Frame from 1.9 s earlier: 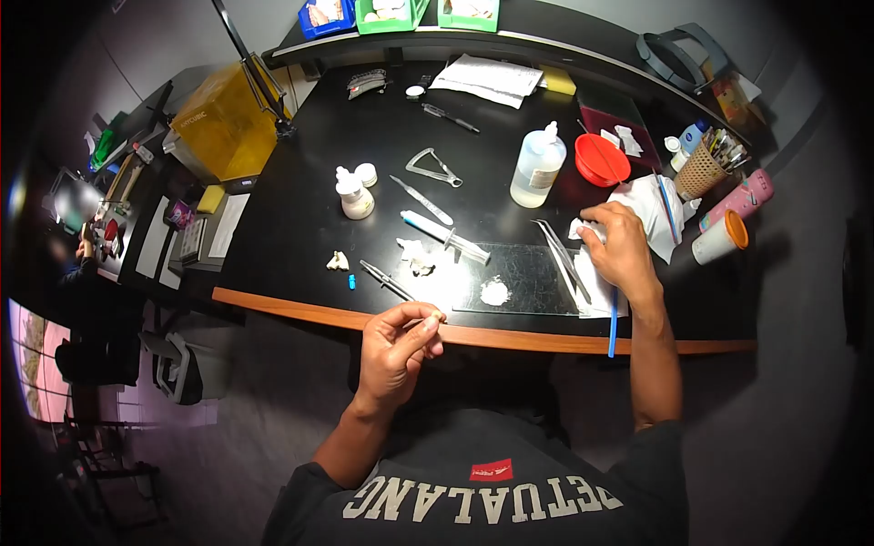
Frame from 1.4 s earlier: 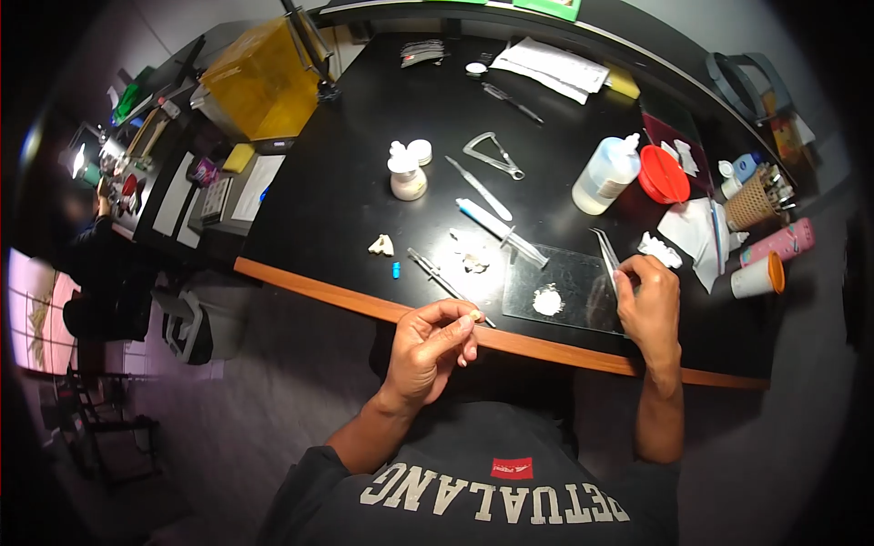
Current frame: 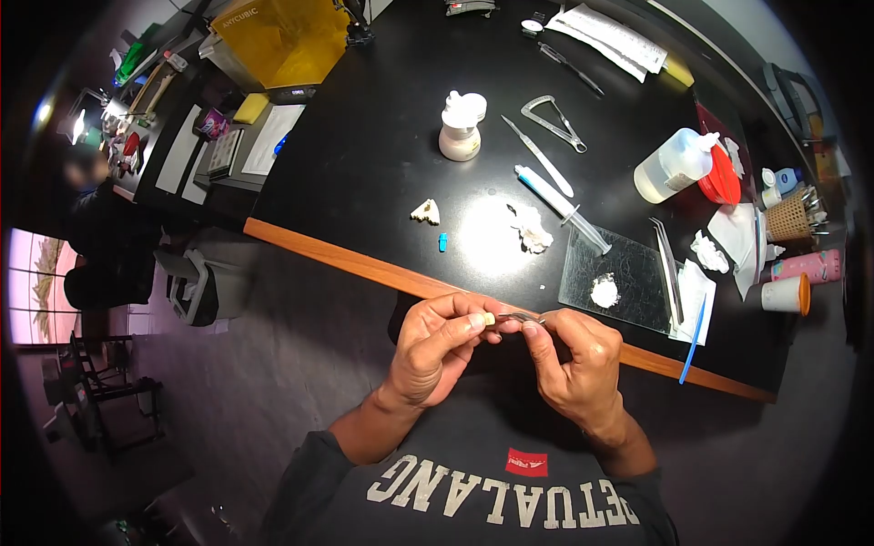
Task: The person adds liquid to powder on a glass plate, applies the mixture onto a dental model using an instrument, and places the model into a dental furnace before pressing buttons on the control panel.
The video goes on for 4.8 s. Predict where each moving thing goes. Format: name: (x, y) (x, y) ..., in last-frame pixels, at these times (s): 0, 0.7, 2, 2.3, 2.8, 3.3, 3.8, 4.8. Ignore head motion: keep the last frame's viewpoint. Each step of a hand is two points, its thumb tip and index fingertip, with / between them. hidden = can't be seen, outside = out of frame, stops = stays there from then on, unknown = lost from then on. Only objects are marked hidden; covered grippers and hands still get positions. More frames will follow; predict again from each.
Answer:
small dental crown: (488, 319) (495, 320) (531, 280) (519, 245) (542, 287) (541, 288) (533, 290) (517, 292)
metal locking tweezers: (533, 318) (539, 322) (577, 303) (554, 271) (539, 316) (537, 294) (515, 306) (520, 319)
large translucent squeeze bottle: (675, 165) (675, 165) (675, 165) (675, 165) (692, 165) (669, 294) (668, 294) (687, 155)
left hand: (471, 318)/(495, 317) (483, 320)/(497, 322) (570, 312)/(577, 296) (546, 263)/(563, 266) (543, 318)/(550, 286) (527, 304)/(543, 282) (521, 316)/(534, 287) (527, 320)/(535, 291)
right hand: (524, 325)/(537, 333) (533, 329)/(546, 328) (564, 324)/(560, 314) (640, 289)/(639, 291) (666, 179)/(690, 139) (675, 290)/(665, 269) (673, 291)/(662, 270) (669, 159)/(687, 131)

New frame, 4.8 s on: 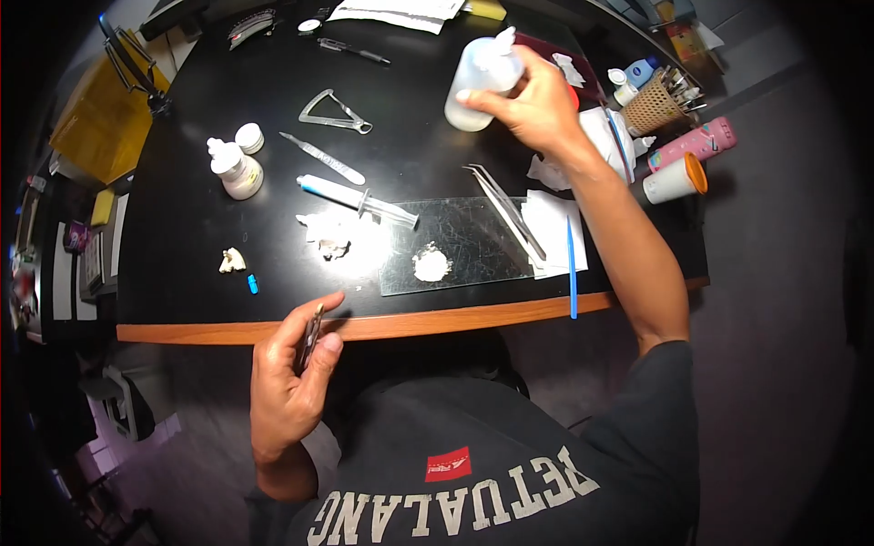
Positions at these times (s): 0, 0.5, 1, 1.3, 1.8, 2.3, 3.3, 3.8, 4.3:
small dental crown: (320, 308) (323, 302) (343, 319) (352, 331) (380, 324) (381, 317) (390, 311) stops
metal locking tweezers: (309, 343) (312, 335) (332, 338) (344, 351) (374, 335) (369, 347) (381, 336) (381, 337) (387, 329)
large translucent squeeze bottle: (482, 83) (467, 93) stops
curved-tip metal tweezers: (511, 210) (498, 194) (519, 185) (522, 195) stops
white double-ended dental instrument: (507, 217) (507, 217) (507, 217) (508, 208) (490, 270) (476, 266) (475, 274) (481, 271) (491, 297)
left hand: (340, 333)/(341, 299) (343, 332)/(340, 290) (352, 336)/(343, 285) (355, 349)/(344, 345) (371, 341)/(366, 348) (386, 344)/(388, 325) (389, 340)/(390, 321) (390, 339)/(394, 321) (392, 338)/(390, 312)
right hand: (459, 97)/(480, 60) (512, 208)/(524, 196) (529, 212)/(528, 205) (514, 215)/(519, 205) (505, 285)/(506, 276) (489, 286)/(487, 275) (490, 288)/(489, 277) (508, 294)/(493, 291) (481, 332)/(484, 314)

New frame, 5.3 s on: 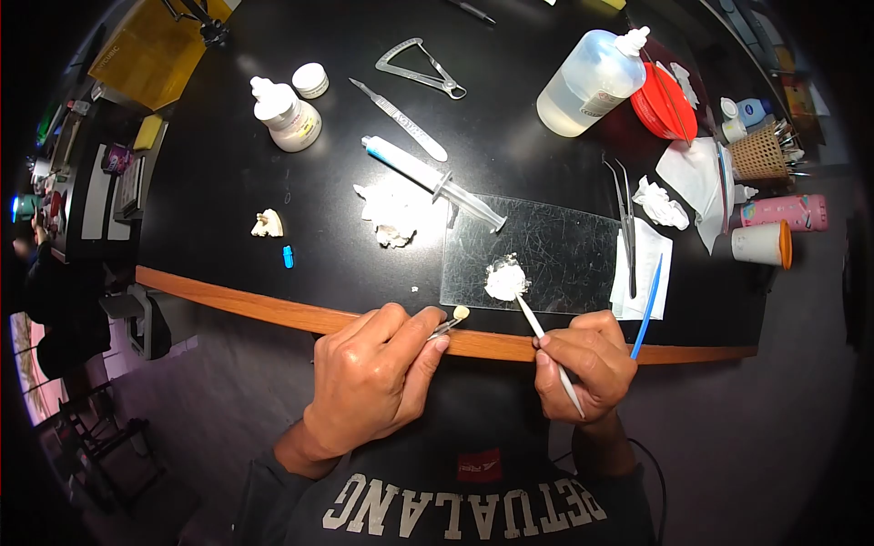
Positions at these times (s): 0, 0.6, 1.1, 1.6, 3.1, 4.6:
white double-ended dental instrument: (548, 349) (542, 349) (511, 363) (509, 358) (524, 363) (543, 352)
right hand: (544, 349)/(543, 344) (542, 359)/(542, 350) (510, 373)/(509, 368) (510, 369)/(508, 362) (522, 372)/(525, 368) (538, 354)/(534, 342)

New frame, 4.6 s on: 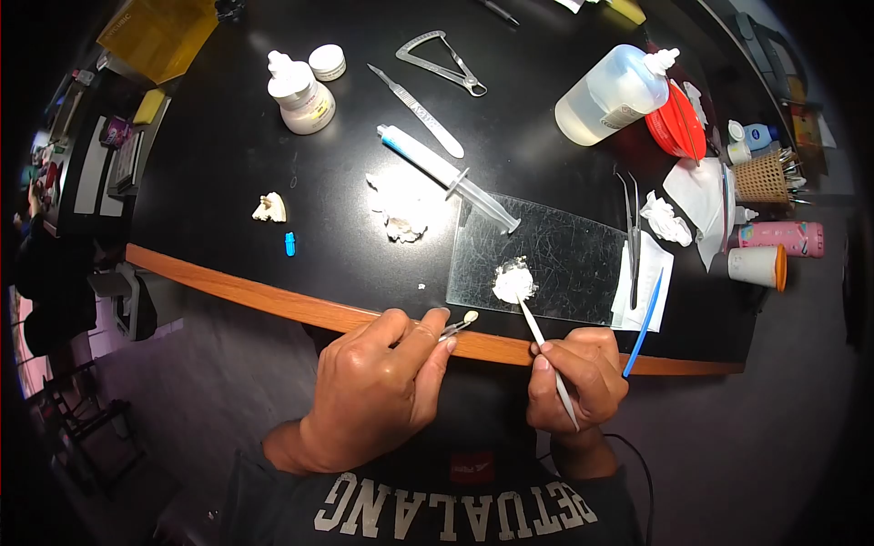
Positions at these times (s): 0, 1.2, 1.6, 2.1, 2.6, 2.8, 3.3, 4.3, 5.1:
white double-ended dental instrument: (548, 358) (512, 367) (536, 360) (544, 355) (518, 369) (517, 365) (509, 369) (509, 367) (547, 353)
left hand: (440, 342)/(443, 314) (444, 341)/(444, 320) (443, 340)/(444, 319) (446, 340)/(444, 319) (445, 341)/(445, 320) (445, 341)/(445, 320) (444, 340)/(444, 320) (443, 340)/(444, 319) (445, 360)/(447, 328)
right hand: (541, 359)/(541, 347) (501, 379)/(506, 374) (526, 366)/(529, 360) (541, 358)/(541, 348) (511, 379)/(517, 370) (512, 372)/(514, 365) (502, 375)/(506, 370) (501, 376)/(506, 370) (542, 353)/(544, 344)

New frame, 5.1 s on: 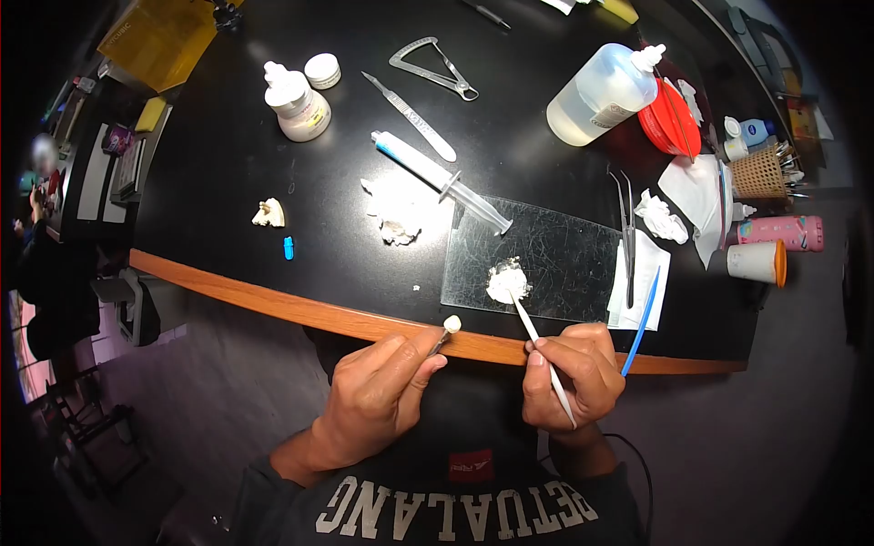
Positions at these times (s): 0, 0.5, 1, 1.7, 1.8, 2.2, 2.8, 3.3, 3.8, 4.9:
white double-ended dental instrument: (541, 352) (540, 354) (540, 355) (518, 376) (517, 375) (544, 365) (545, 356) (511, 378) stops
left hand: (440, 360)/(440, 328) (443, 353)/(436, 331) (425, 348)/(434, 323) (432, 350)/(443, 319) (432, 350)/(443, 320) (429, 348)/(439, 319) (423, 345)/(431, 320) (427, 346)/(435, 317) stops
right hand: (537, 352)/(538, 343) (540, 354)/(538, 349) (539, 356)/(539, 349) (515, 385)/(520, 378) (515, 384)/(518, 379) (537, 369)/(541, 361) (537, 356)/(539, 349) (507, 387)/(510, 388) (504, 386)/(505, 385) (512, 380)/(515, 378)

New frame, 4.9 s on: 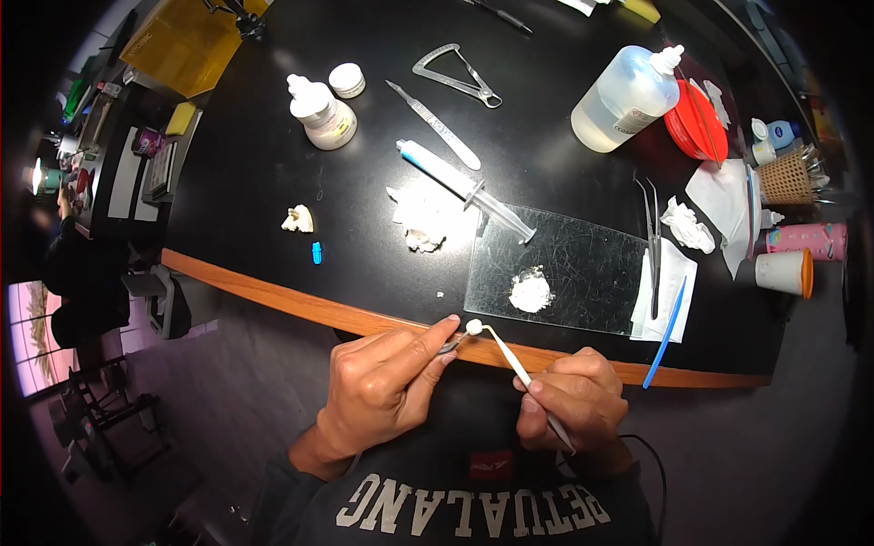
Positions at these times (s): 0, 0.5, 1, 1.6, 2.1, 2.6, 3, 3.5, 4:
white double-ended dental instrument: (527, 382) (526, 384) (521, 385) (523, 383) (524, 382) (519, 385) (522, 387) (526, 387) (546, 382)
right hand: (530, 389)/(531, 387) (521, 390)/(524, 388) (513, 394)/(515, 394) (515, 393)/(517, 392) (511, 396)/(516, 392) (506, 397)/(511, 392) (514, 397)/(516, 397) (513, 397)/(519, 398) (540, 388)/(542, 385)

